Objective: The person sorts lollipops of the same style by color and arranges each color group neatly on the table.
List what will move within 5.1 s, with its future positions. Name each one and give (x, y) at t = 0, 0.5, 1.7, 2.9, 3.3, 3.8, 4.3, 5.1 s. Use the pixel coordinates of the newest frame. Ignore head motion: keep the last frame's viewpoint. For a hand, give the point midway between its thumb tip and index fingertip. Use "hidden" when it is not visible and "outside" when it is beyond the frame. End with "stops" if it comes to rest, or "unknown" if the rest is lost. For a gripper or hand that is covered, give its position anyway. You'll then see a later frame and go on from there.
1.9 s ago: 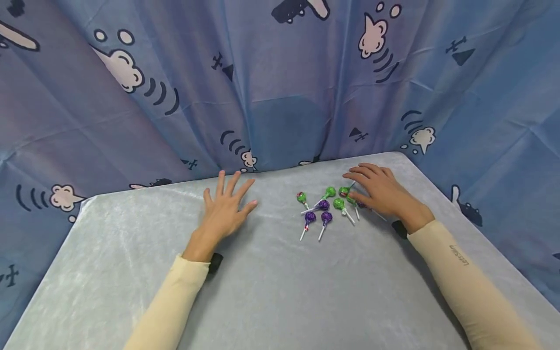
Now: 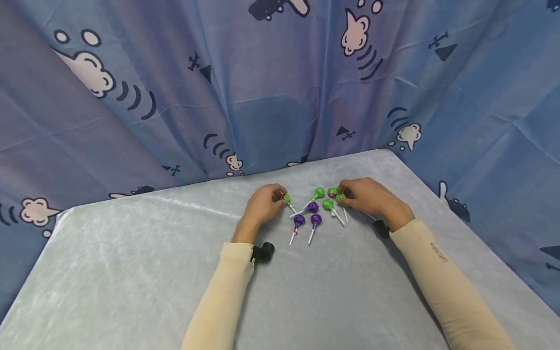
green lollipop: (288, 200) (289, 200) (286, 199) (217, 211) (196, 227) (200, 229) stops
left hand: (296, 198) (298, 194) (297, 196) (229, 207) (209, 220) (211, 224) stops

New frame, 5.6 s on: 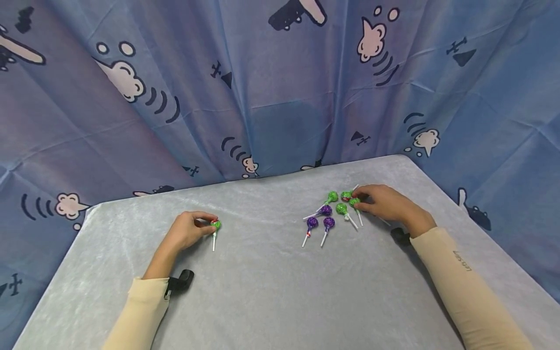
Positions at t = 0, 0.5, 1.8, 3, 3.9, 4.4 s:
green lollipop: (355, 205) (355, 204) (354, 205) (354, 207) (346, 200) (328, 200)
right hand: (362, 202) (362, 202) (361, 202) (360, 202) (352, 197) (334, 195)

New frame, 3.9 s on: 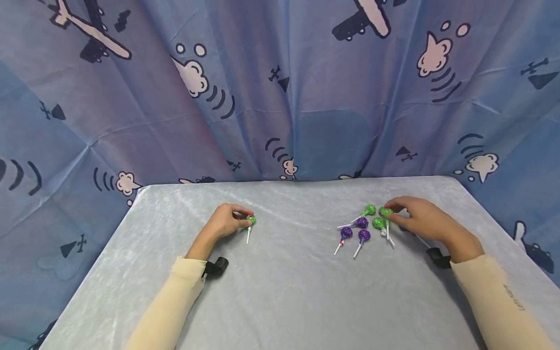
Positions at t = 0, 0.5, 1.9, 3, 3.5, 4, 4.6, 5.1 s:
green lollipop: (386, 215) (367, 212) (308, 209) (271, 217) (265, 223) stops
right hand: (393, 212) (374, 208) (314, 206) (279, 215) (273, 220) stops

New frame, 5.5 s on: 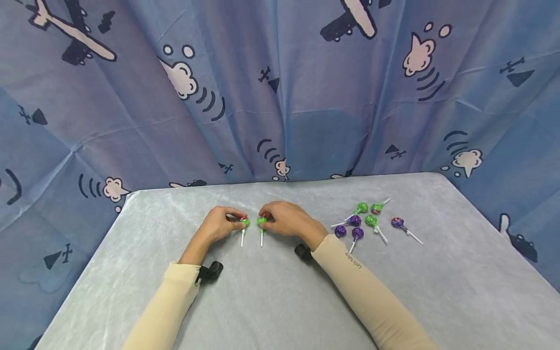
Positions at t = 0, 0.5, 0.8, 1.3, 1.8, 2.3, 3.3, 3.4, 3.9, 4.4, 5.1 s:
right hand: (269, 221) (273, 217) (281, 216) (318, 207) (352, 205) (379, 200) (381, 205) (382, 205) (385, 201) stops

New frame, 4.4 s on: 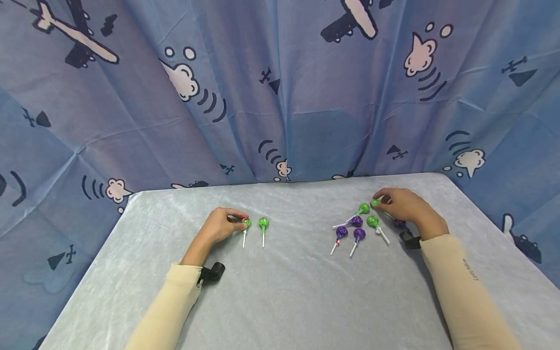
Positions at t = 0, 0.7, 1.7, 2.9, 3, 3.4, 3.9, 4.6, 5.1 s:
right hand: (383, 203) (383, 201) (385, 203) (382, 206) (383, 205) (383, 204) (386, 199) (381, 199) (371, 201)

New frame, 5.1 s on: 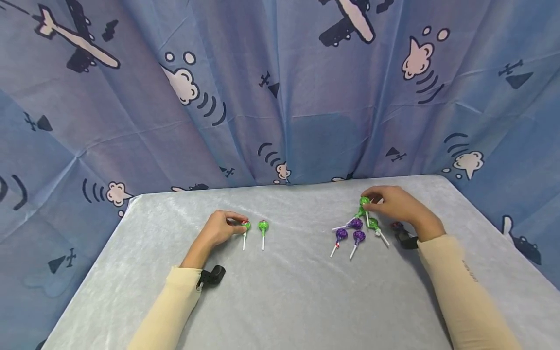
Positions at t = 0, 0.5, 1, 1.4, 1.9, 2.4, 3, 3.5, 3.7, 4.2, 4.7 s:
green lollipop: (365, 204) (344, 207) (327, 206) (310, 205) (295, 211) (289, 217) (282, 223) stops
right hand: (370, 203) (351, 205) (334, 203) (316, 204) (301, 209) (295, 216) (290, 222) stops

